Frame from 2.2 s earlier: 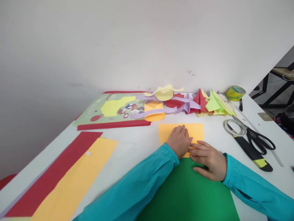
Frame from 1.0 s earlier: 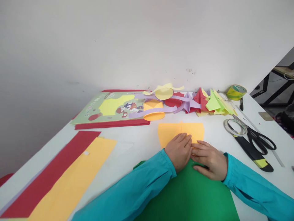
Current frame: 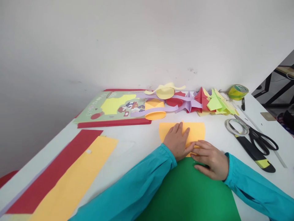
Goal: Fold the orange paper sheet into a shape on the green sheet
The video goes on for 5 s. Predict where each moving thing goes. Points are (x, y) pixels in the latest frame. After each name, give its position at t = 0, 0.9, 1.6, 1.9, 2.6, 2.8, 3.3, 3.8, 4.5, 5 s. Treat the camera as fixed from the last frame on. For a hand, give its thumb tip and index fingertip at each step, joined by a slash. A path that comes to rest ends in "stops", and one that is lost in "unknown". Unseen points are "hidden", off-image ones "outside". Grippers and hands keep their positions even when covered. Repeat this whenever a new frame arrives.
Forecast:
left hand: (192, 143)/(188, 128) (192, 141)/(188, 125) (193, 143)/(188, 127) (194, 143)/(188, 130) (191, 145)/(186, 134) (189, 146)/(185, 136) (193, 161)/(185, 146) (194, 180)/(185, 160) (189, 178)/(175, 161) (190, 176)/(175, 159)

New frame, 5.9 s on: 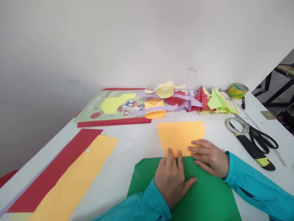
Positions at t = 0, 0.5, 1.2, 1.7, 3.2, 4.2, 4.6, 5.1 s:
left hand: (194, 176)/(180, 152) (192, 167)/(181, 145) (190, 158)/(181, 139) (190, 159)/(181, 138) (192, 166)/(185, 144) (193, 166)/(187, 142) (192, 166)/(186, 143) (192, 166)/(188, 142)
right hand: (196, 162)/(190, 157) (195, 161)/(190, 157) (195, 161)/(189, 156) (195, 161)/(189, 156) (178, 139)/(181, 125) (178, 133)/(179, 122) (179, 136)/(179, 127) (181, 127)/(182, 118)

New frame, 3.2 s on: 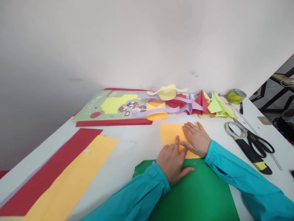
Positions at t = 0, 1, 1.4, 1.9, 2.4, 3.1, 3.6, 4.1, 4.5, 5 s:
right hand: (179, 141)/(182, 127) (179, 136)/(180, 124) (179, 138)/(180, 129) (181, 130)/(183, 121) (182, 134)/(183, 125) (188, 150)/(187, 141) (196, 151)/(194, 146) (192, 148)/(191, 140) (191, 144)/(189, 137) (189, 144)/(189, 136)

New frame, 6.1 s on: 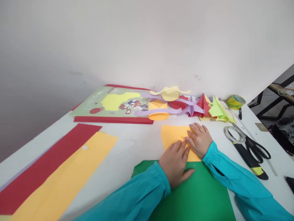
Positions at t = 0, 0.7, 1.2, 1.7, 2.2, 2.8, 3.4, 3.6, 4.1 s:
left hand: (194, 170)/(189, 147) (193, 170)/(189, 149) (190, 158)/(189, 148) (186, 138)/(185, 135) (182, 135)/(186, 129) (184, 141)/(184, 138) (178, 147)/(181, 145) (171, 152)/(174, 148) (176, 167)/(176, 153)
right hand: (187, 136)/(186, 132) (196, 152)/(193, 149) (199, 157)/(194, 159) (199, 157)/(196, 159) (198, 157)/(196, 160) (198, 156)/(197, 160) (189, 168)/(185, 152) stops

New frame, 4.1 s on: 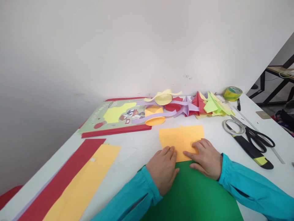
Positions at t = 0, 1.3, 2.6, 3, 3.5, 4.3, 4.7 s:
left hand: (178, 167)/(177, 153) (179, 137)/(182, 132) (164, 188)/(174, 172) (165, 184)/(173, 172) (194, 176)/(191, 158) (195, 178)/(192, 157) (197, 179)/(193, 158)
right hand: (188, 167)/(183, 152) (188, 167)/(183, 152) (189, 164)/(184, 152) (188, 164)/(184, 152) (195, 156)/(189, 150) (184, 145)/(184, 135) (179, 135)/(180, 126)

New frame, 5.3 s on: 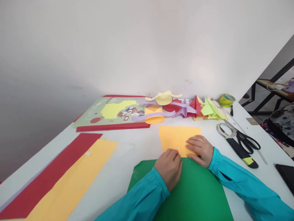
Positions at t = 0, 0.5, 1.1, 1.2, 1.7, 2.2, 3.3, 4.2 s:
orange folded paper sheet: (181, 141) (181, 140) (180, 136) (183, 128) (186, 138) (185, 140) (186, 141) (188, 153)
left hand: (180, 159)/(181, 158) (180, 155)/(179, 154) (171, 148)/(180, 143) (166, 141)/(172, 137) (172, 137)/(171, 136) (171, 139)/(171, 138) (169, 141)/(171, 136) (173, 145)/(170, 142)
right hand: (188, 156)/(185, 147) (187, 156)/(184, 149) (197, 141)/(198, 131) (198, 137)/(211, 122) (196, 138)/(194, 138) (197, 138)/(194, 137) (198, 138)/(196, 135) (202, 136)/(196, 137)

